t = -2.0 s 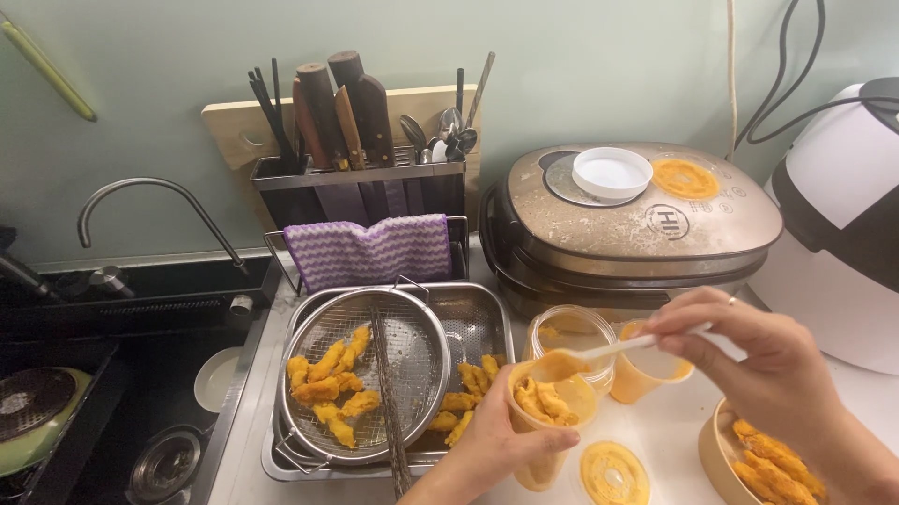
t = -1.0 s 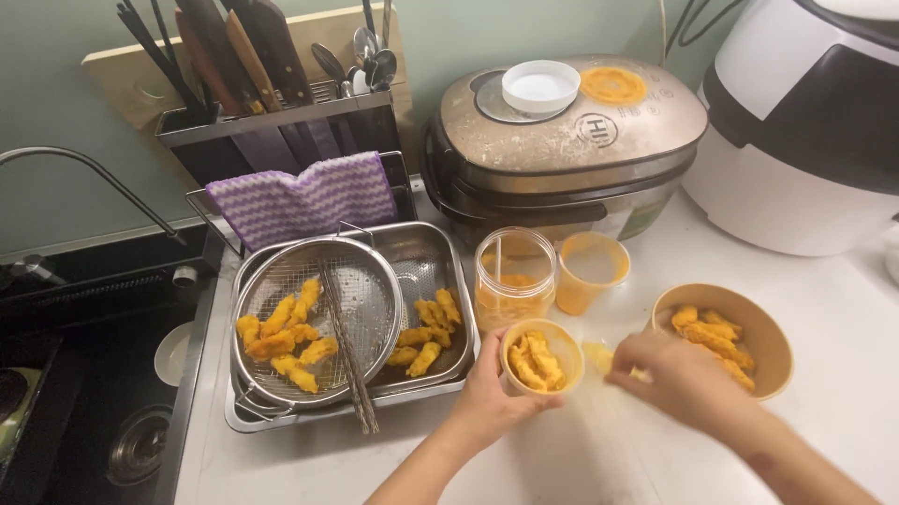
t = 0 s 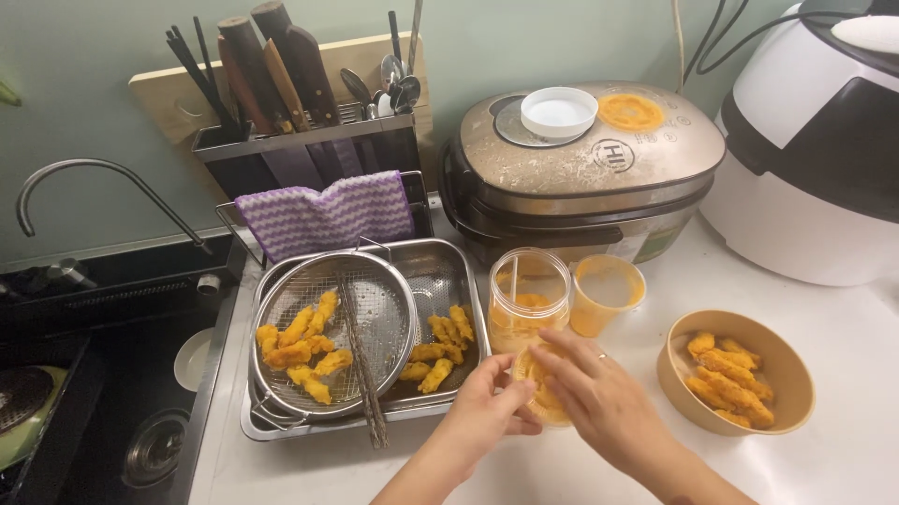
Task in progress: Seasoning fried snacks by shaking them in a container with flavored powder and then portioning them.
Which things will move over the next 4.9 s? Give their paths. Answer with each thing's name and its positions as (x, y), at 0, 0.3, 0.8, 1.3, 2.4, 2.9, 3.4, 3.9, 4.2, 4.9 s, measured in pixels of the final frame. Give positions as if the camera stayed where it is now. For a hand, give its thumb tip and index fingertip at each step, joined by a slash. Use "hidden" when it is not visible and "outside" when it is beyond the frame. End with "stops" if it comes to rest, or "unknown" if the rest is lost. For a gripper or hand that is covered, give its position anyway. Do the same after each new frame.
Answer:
clear plastic cup of fried snacks: (542, 384) (533, 385) (533, 385) (549, 380) (510, 261) (425, 281) (402, 319) (390, 314) (394, 319) (445, 267)
powder-coated clear cup lid: (541, 373) (530, 372) (530, 373) (550, 371) (526, 218) (412, 222) (391, 262) (372, 258) (376, 264) (432, 215)
left hand: (529, 384)/(526, 361) (520, 379)/(522, 359) (519, 377)/(519, 360) (554, 412)/(525, 339) (326, 318)/(394, 299) (298, 317)/(365, 298) (306, 316)/(368, 297) (307, 310)/(366, 291) (315, 310)/(371, 293) (315, 314)/(367, 301)
right hand: (554, 381)/(540, 347) (540, 393)/(527, 345) (543, 393)/(523, 344) (555, 430)/(561, 334) (534, 274)/(523, 239) (449, 274)/(439, 248) (447, 288)/(449, 253) (457, 255)/(443, 232) (459, 257)/(442, 236) (471, 255)/(448, 235)

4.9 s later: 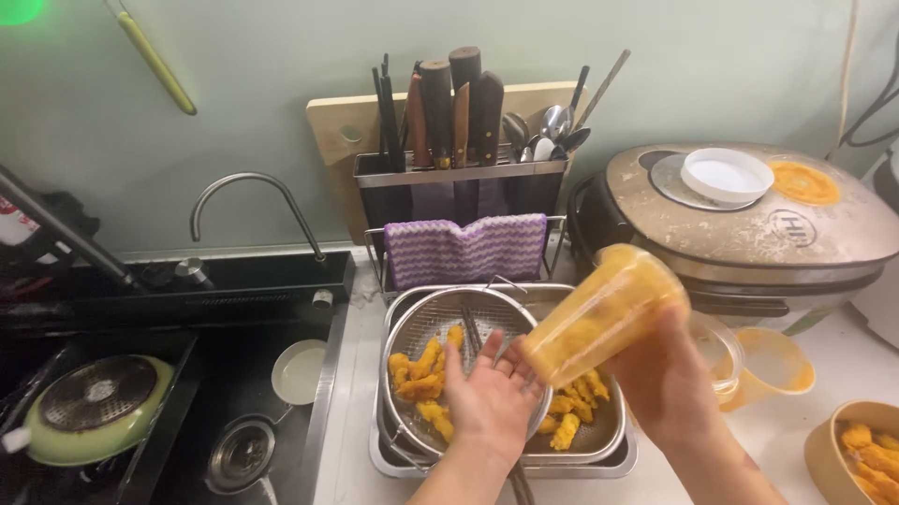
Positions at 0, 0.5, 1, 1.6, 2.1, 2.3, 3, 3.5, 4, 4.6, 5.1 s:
clear plastic cup of fried snacks: (604, 320) (593, 312) (582, 338) (592, 326) (605, 320) (561, 361) (563, 351) (576, 356) (595, 329) (567, 351) (566, 350)
powder-coated clear cup lid: (648, 278) (639, 274) (622, 292) (638, 282) (651, 282) (593, 312) (587, 309) (619, 299) (639, 282) (605, 304) (604, 302)
left hand: (446, 344)/(499, 339) (449, 345)/(500, 340) (450, 346)/(496, 342) (454, 347)/(500, 345) (466, 349)/(503, 349) (466, 350)/(501, 349) (540, 372)/(532, 348) (468, 342)/(543, 340) (450, 350)/(520, 341) (451, 350)/(522, 348) (455, 345)/(519, 346)
right hand: (645, 314)/(602, 286) (623, 326)/(606, 291) (624, 333)/(594, 305) (643, 320)/(603, 292) (631, 323)/(611, 296) (608, 337)/(589, 309) (606, 343)/(588, 300) (668, 329)/(632, 289) (649, 324)/(622, 295) (649, 317)/(623, 288) (652, 316)/(623, 290)

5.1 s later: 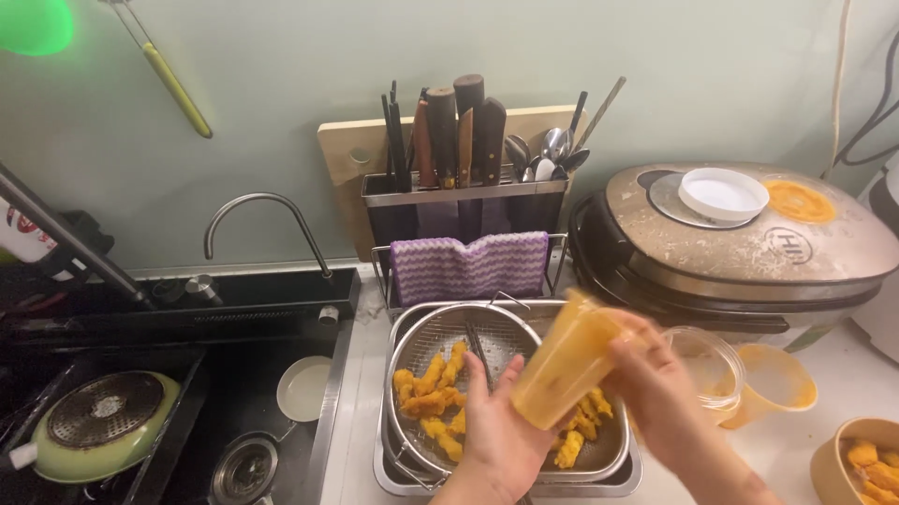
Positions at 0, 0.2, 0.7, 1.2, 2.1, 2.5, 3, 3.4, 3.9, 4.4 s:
clear plastic cup of fried snacks: (566, 363) (613, 326) (607, 330) (578, 358) (613, 338) (578, 362) (574, 361) (625, 328) (615, 332) (577, 353)
powder-coated clear cup lid: (603, 316) (657, 285) (650, 291) (609, 307) (667, 290) (615, 317) (609, 317) (667, 289) (657, 288) (612, 310)
left hand: (458, 358)/(520, 358) (474, 356)/(522, 356) (475, 356)/(519, 357) (483, 358)/(519, 359) (480, 352)/(553, 359) (454, 360)/(522, 360) (443, 364)/(516, 360) (446, 356)/(513, 352) (445, 352)/(509, 350) (464, 352)/(520, 350)
right hand: (650, 330)/(621, 304) (655, 323)/(624, 298) (637, 330)/(624, 304) (633, 337)/(612, 314) (677, 337)/(650, 299) (637, 354)/(624, 322) (629, 350)/(619, 319) (665, 325)/(625, 302) (646, 340)/(626, 306) (634, 340)/(620, 315)

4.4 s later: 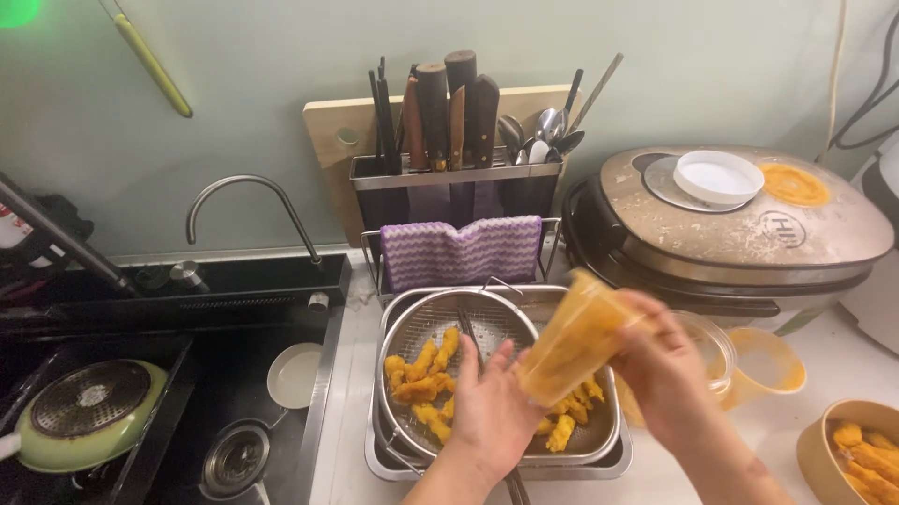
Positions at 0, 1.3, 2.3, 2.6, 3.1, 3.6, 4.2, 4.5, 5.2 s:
clear plastic cup of fried snacks: (576, 339) (627, 309) (603, 336) (627, 318) (615, 333) (587, 348) (574, 363) (566, 362) (618, 324)
powder-coated clear cup lid: (611, 296) (680, 270) (652, 286) (674, 280) (660, 293) (623, 308) (615, 326) (608, 316) (667, 282)
left hand: (461, 339)/(518, 337) (464, 342)/(538, 344) (458, 344)/(527, 343) (458, 343)/(528, 342) (474, 341)/(524, 345) (539, 371)/(515, 338) (506, 349)/(580, 388) (472, 340)/(568, 341) (455, 346)/(527, 348)
right hand: (633, 326)/(620, 301) (665, 319)/(652, 286) (629, 345)/(621, 302) (658, 323)/(638, 290) (652, 330)/(629, 304) (642, 330)/(622, 306) (630, 369)/(613, 300) (672, 332)/(650, 288) (662, 331)/(649, 298)

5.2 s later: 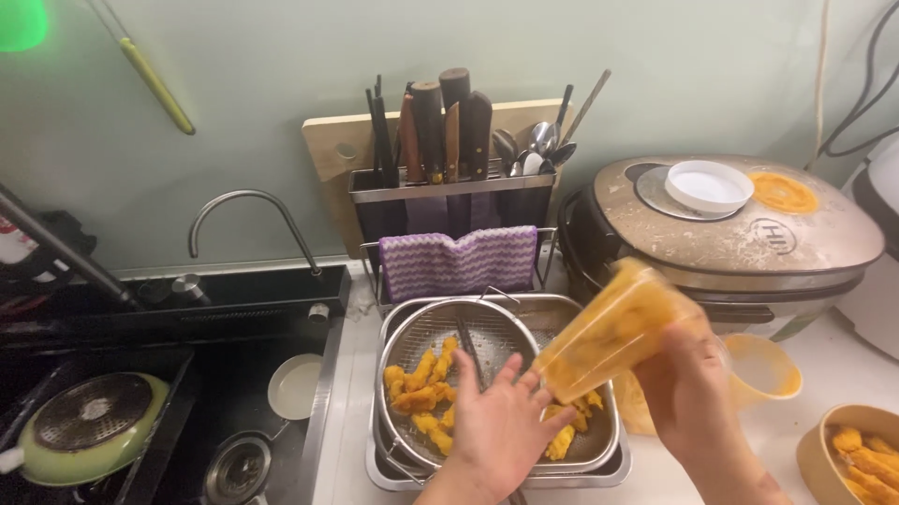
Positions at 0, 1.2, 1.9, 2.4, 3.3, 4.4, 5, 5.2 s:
clear plastic cup of fried snacks: (611, 331) (557, 362) (595, 362) (586, 361) (583, 357) (627, 332) (570, 371) (610, 339)
powder-coated clear cup lid: (657, 289) (589, 328) (635, 310) (625, 316) (615, 319) (673, 292) (606, 326) (657, 299)
left hand: (452, 355)/(523, 356) (551, 387)/(531, 349) (465, 357)/(533, 364) (454, 359)/(518, 364) (551, 386)/(564, 370) (470, 358)/(533, 361) (475, 354)/(537, 359) (489, 360)/(530, 362)
right hand: (653, 338)/(641, 305) (612, 353)/(599, 321) (630, 360)/(612, 321) (635, 351)/(621, 317) (636, 365)/(622, 297) (670, 332)/(640, 304) (657, 341)/(631, 311) (663, 335)/(638, 308)

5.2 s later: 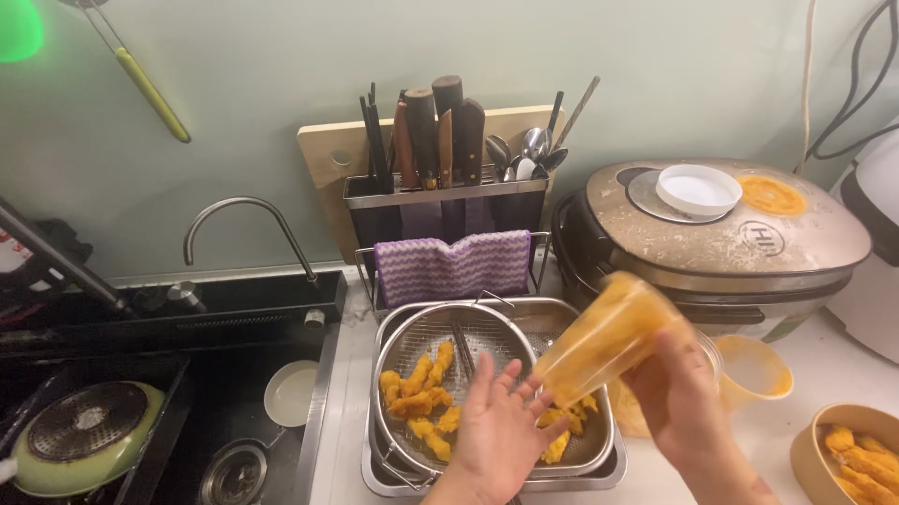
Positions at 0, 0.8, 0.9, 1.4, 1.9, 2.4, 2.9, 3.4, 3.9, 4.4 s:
clear plastic cup of fried snacks: (604, 341) (610, 355) (625, 364) (642, 373) (665, 436) (700, 470) (689, 469) (645, 460) (459, 379) (497, 406)
powder-coated clear cup lid: (649, 300) (653, 311) (675, 320) (689, 330) (697, 406) (740, 457) (733, 453) (703, 457) stops
pair of metal chopsticks: (464, 353) (464, 353) (464, 353) (464, 353) (464, 353) (464, 353) (464, 353) (464, 353) (464, 353) (579, 358)
left hand: (485, 362)/(525, 364) (508, 372)/(576, 394) (493, 368)/(558, 377) (508, 371)/(559, 377) (683, 496)/(665, 457) outside/(683, 479) outside/(665, 461) outside/(637, 424) (491, 426)/(466, 356) (509, 462)/(483, 371)
right hand: (655, 336)/(631, 310) (653, 369)/(629, 319) (672, 364)/(648, 321) (693, 378)/(675, 345) (742, 394)/(678, 379) (726, 415)/(699, 407) (730, 449)/(699, 412) (741, 449)/(742, 447) (545, 447)/(513, 414) (604, 362)/(597, 356)

